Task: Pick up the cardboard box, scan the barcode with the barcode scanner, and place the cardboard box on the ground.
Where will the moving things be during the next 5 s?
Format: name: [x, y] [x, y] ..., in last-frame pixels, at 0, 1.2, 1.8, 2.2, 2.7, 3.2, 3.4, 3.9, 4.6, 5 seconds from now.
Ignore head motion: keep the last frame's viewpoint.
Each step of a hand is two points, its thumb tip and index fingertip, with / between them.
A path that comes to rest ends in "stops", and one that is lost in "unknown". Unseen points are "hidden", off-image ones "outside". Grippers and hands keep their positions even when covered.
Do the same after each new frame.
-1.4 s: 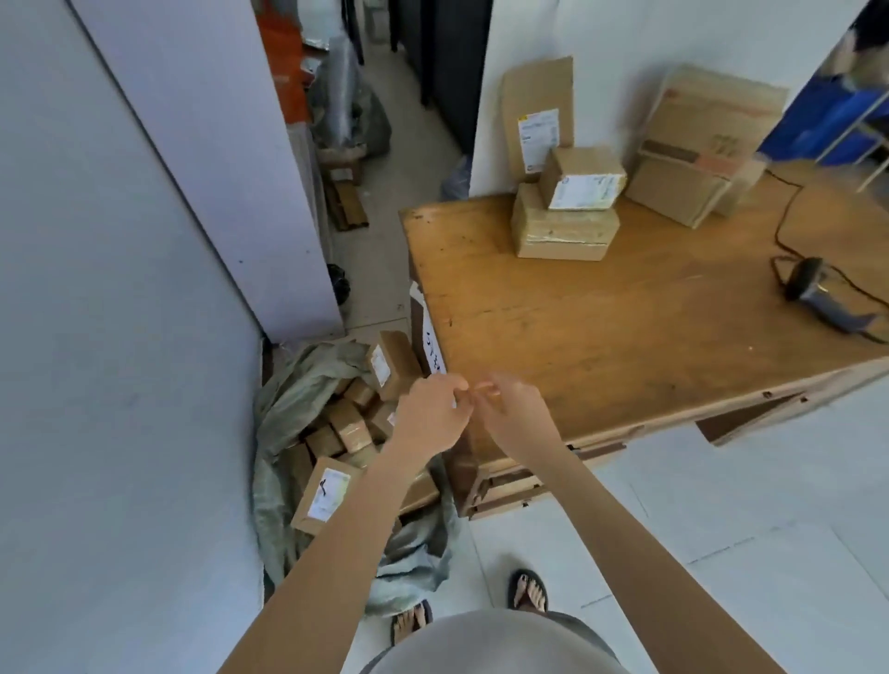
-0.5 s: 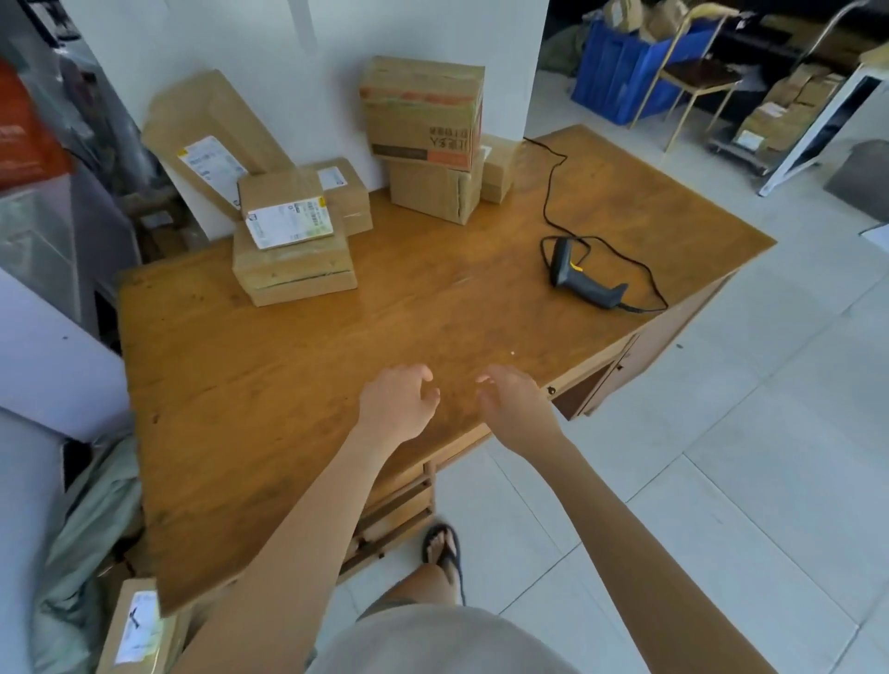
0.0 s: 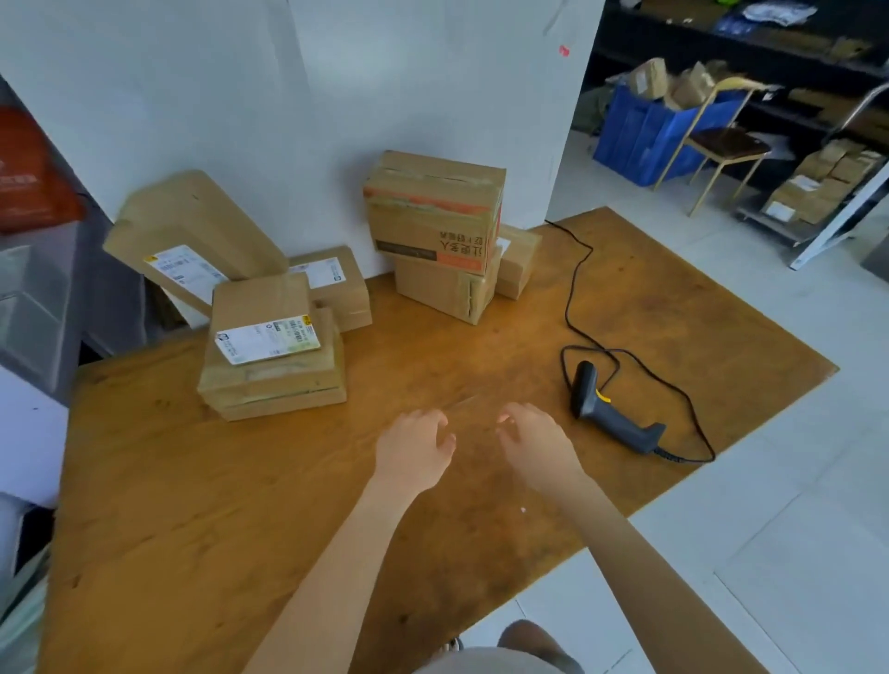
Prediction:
small cardboard box with white label: [264, 318] [282, 314] [449, 322] [526, 389] [531, 415] [522, 404] [519, 398] [503, 392] stops
black corded barcode scanner: [610, 413] [610, 413] [610, 413] [610, 413] [610, 413] [607, 406] [606, 395] [640, 373] [659, 364] [672, 363]
left hand: [453, 426]/[448, 416] [265, 337]/[240, 333] [414, 325]/[415, 333] [514, 388]/[497, 412] [551, 426]/[479, 416] [549, 409]/[482, 406] [542, 402]/[475, 404] [531, 399]/[462, 398] [550, 391]/[465, 395] [537, 399]/[465, 397]
right hand: [502, 426]/[497, 422] [322, 348]/[319, 310] [469, 317]/[466, 271] [540, 360]/[521, 340] [546, 379]/[526, 366] [589, 427]/[591, 395] [591, 412]/[594, 394] [607, 388]/[612, 394] [624, 378]/[634, 387] [639, 378]/[639, 389]

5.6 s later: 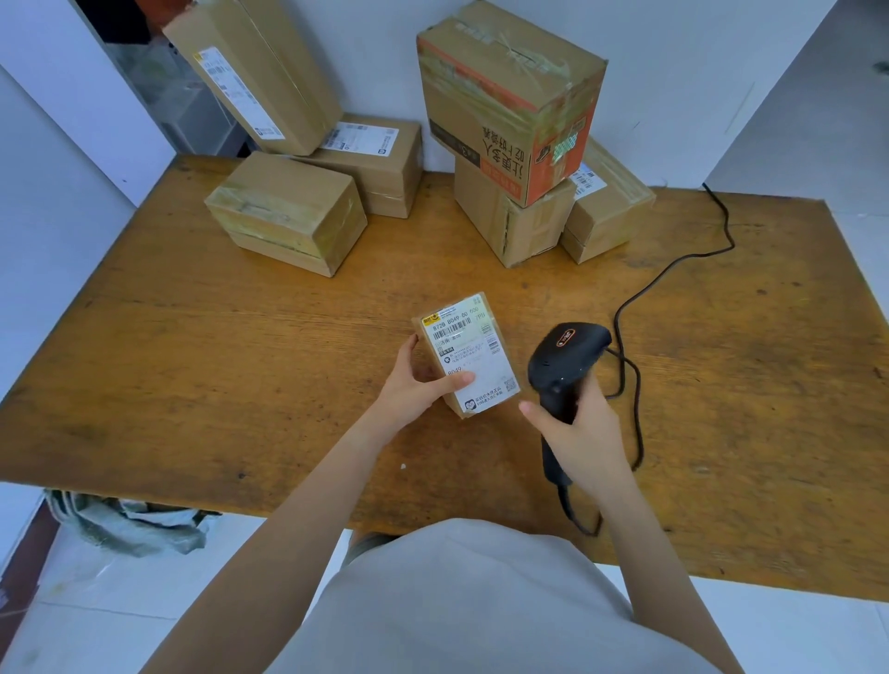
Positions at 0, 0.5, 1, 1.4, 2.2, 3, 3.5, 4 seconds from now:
small cardboard box with white label: [467, 354] [463, 355] [402, 358] [161, 434] outside [40, 491] [40, 491] hidden
black corded barcode scanner: [563, 393] [570, 429] [558, 429] stops
left hand: [479, 375]/[419, 333] [465, 370]/[414, 340] [353, 375]/[337, 365] outside outside outside outside [28, 488]/[71, 478]
right hand: [521, 400]/[546, 375] [545, 443]/[577, 409] [409, 388]/[422, 364] outside/[8, 492] outside outside outside outside/[16, 539]

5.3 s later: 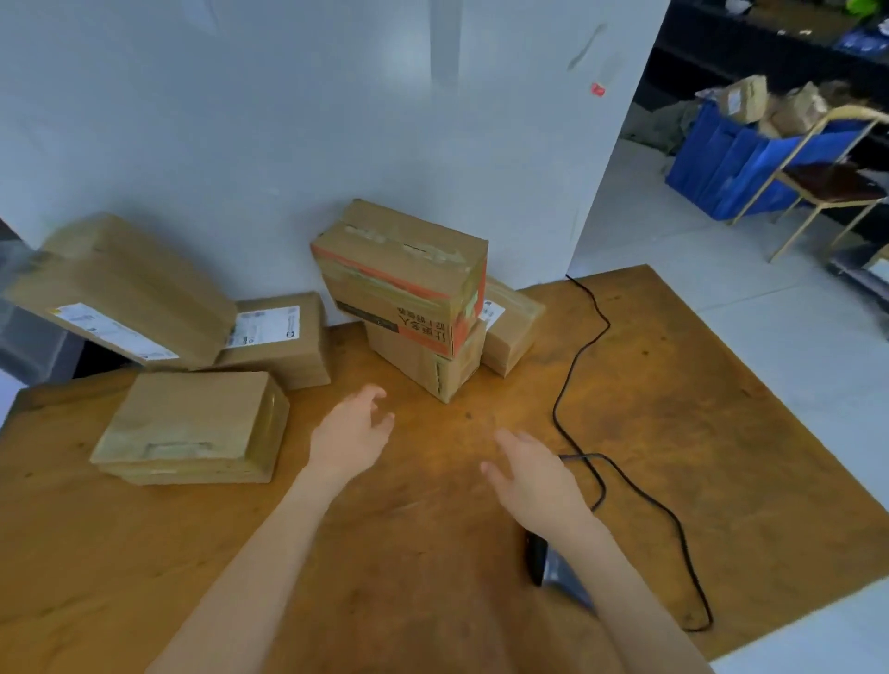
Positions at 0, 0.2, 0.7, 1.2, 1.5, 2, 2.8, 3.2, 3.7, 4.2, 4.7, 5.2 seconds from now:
large cardboard box with orange print: [403, 275] [403, 275] [403, 275] [423, 286] [403, 326] [388, 440] [440, 483] [448, 516] [456, 494] [451, 511] [457, 511] [449, 513]
black corded barcode scanner: [557, 568] [557, 568] [557, 568] [557, 568] [557, 568] [557, 568] [557, 568] [557, 568] [557, 568] [557, 568] [568, 539] [593, 550]
left hand: [394, 412]/[387, 390] [365, 343]/[335, 321] [342, 306]/[291, 260] [343, 278]/[339, 262] [311, 291]/[313, 279] [204, 449]/[271, 439] [343, 429]/[347, 454] [390, 454]/[405, 453] [416, 449]/[326, 431] [422, 468]/[344, 437] [422, 472]/[358, 437] [406, 479]/[371, 447]
right hand: [480, 456]/[482, 431] [478, 392]/[472, 367] [449, 371]/[464, 311] [456, 365]/[504, 294] [465, 382]/[515, 316] [509, 400]/[518, 417] [522, 429]/[519, 419] [527, 480]/[523, 484] [541, 501]/[554, 505] [561, 539]/[561, 532] [554, 568]/[558, 533] [590, 589]/[560, 561]

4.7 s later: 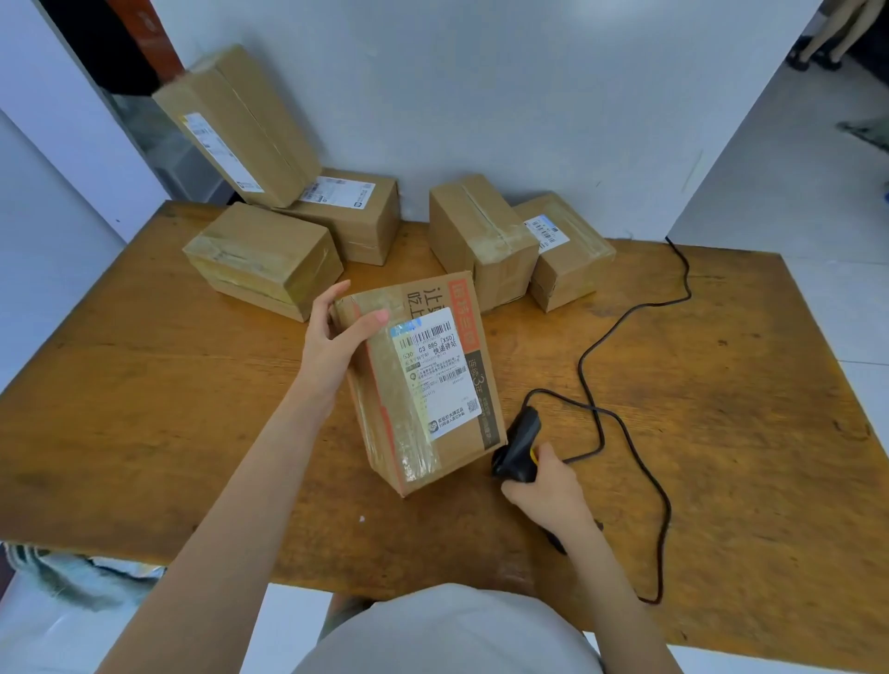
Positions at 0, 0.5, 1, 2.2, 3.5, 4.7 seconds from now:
black corded barcode scanner: [531, 470] [502, 425] [491, 437] [510, 451] [524, 458] [538, 467]
left hand: [387, 314]/[356, 281] [375, 321]/[362, 290] [375, 325]/[363, 291] [378, 334]/[363, 298] [367, 340]/[357, 307] [334, 356]/[331, 358]
right hand: [503, 485]/[523, 462] [462, 428]/[477, 435] [445, 420]/[478, 448] [454, 443]/[492, 458] [463, 460]/[513, 477] [508, 479]/[547, 447]

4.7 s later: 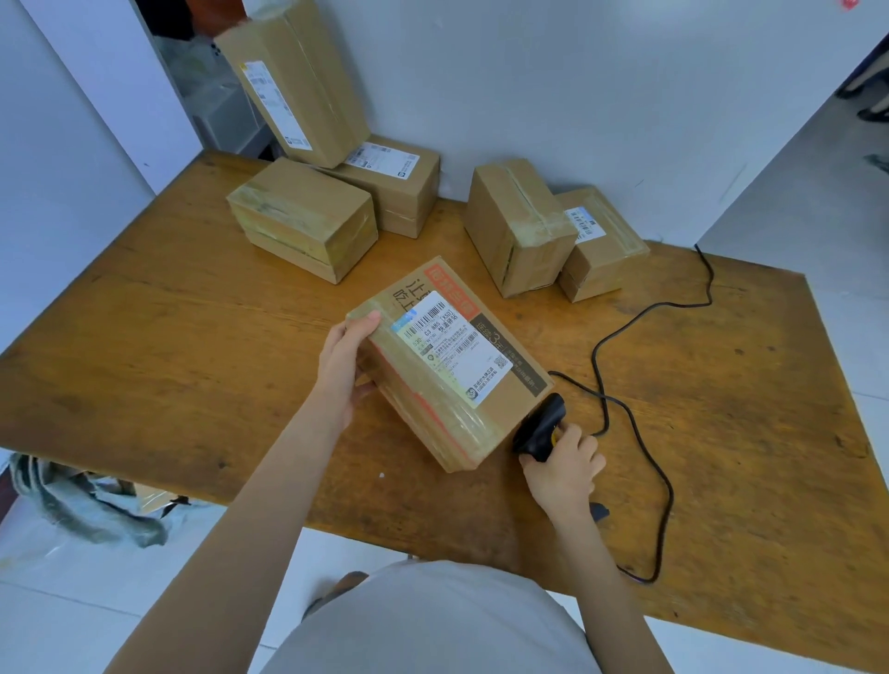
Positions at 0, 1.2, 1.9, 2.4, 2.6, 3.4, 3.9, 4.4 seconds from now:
large cardboard box with orange print: [450, 361] [182, 365] [81, 314] [167, 431] [167, 431] [167, 431] [167, 431] hidden
black corded barcode scanner: [551, 447] hidden hidden hidden hidden [533, 454] stops
left hand: [381, 314]/[372, 318] outside outside outside outside outside [51, 386]/[78, 394] [191, 262]/[208, 235]
right hand: [525, 454]/[565, 429] outside outside outside outside outside [29, 451]/[69, 444] [189, 324]/[222, 325]

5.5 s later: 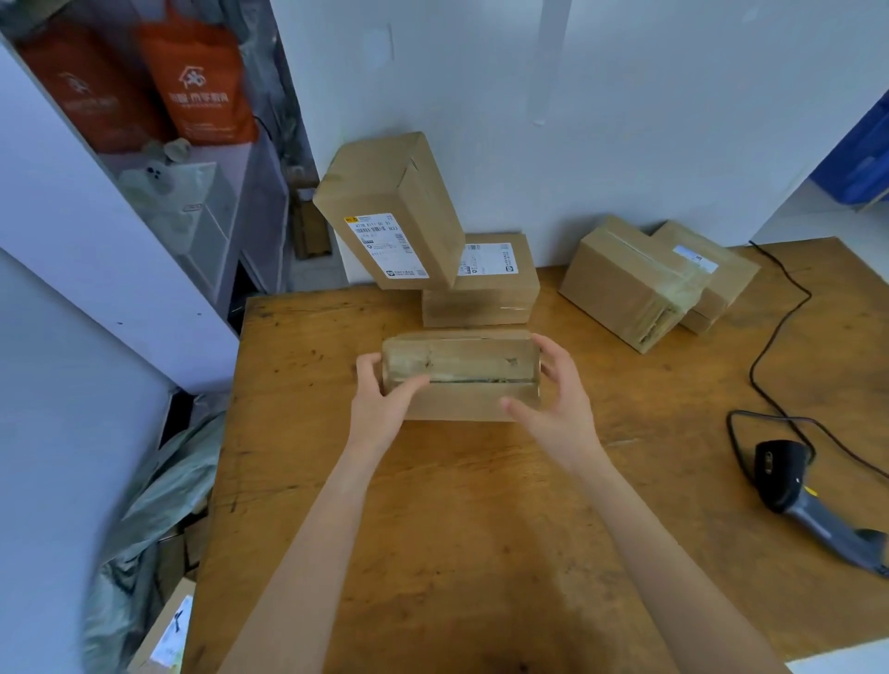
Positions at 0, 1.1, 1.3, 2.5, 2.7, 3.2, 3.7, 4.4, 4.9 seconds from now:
taped cardboard box marked S-1: [461, 375] [654, 442] [654, 471] [659, 462] [659, 460] [651, 458] [658, 458] [633, 454] [617, 449]
black corded barcode scanner: [811, 506] [811, 506] [811, 506] outside outside outside outside [796, 514] [858, 525]
left hand: [428, 374]/[391, 354] [740, 459]/[636, 375] [743, 462]/[664, 403] [710, 421]/[676, 378] [720, 417]/[677, 375] [705, 414]/[669, 373] [721, 420]/[675, 376] [672, 425]/[635, 399] [625, 435]/[589, 422]
right hand: [500, 399]/[532, 335] [787, 420]/[772, 418] [769, 462]/[763, 464] outside/[861, 482] outside/[821, 505] outside/[873, 517] [823, 487]/[812, 447] [749, 525]/[767, 479] [763, 471]/[739, 454]

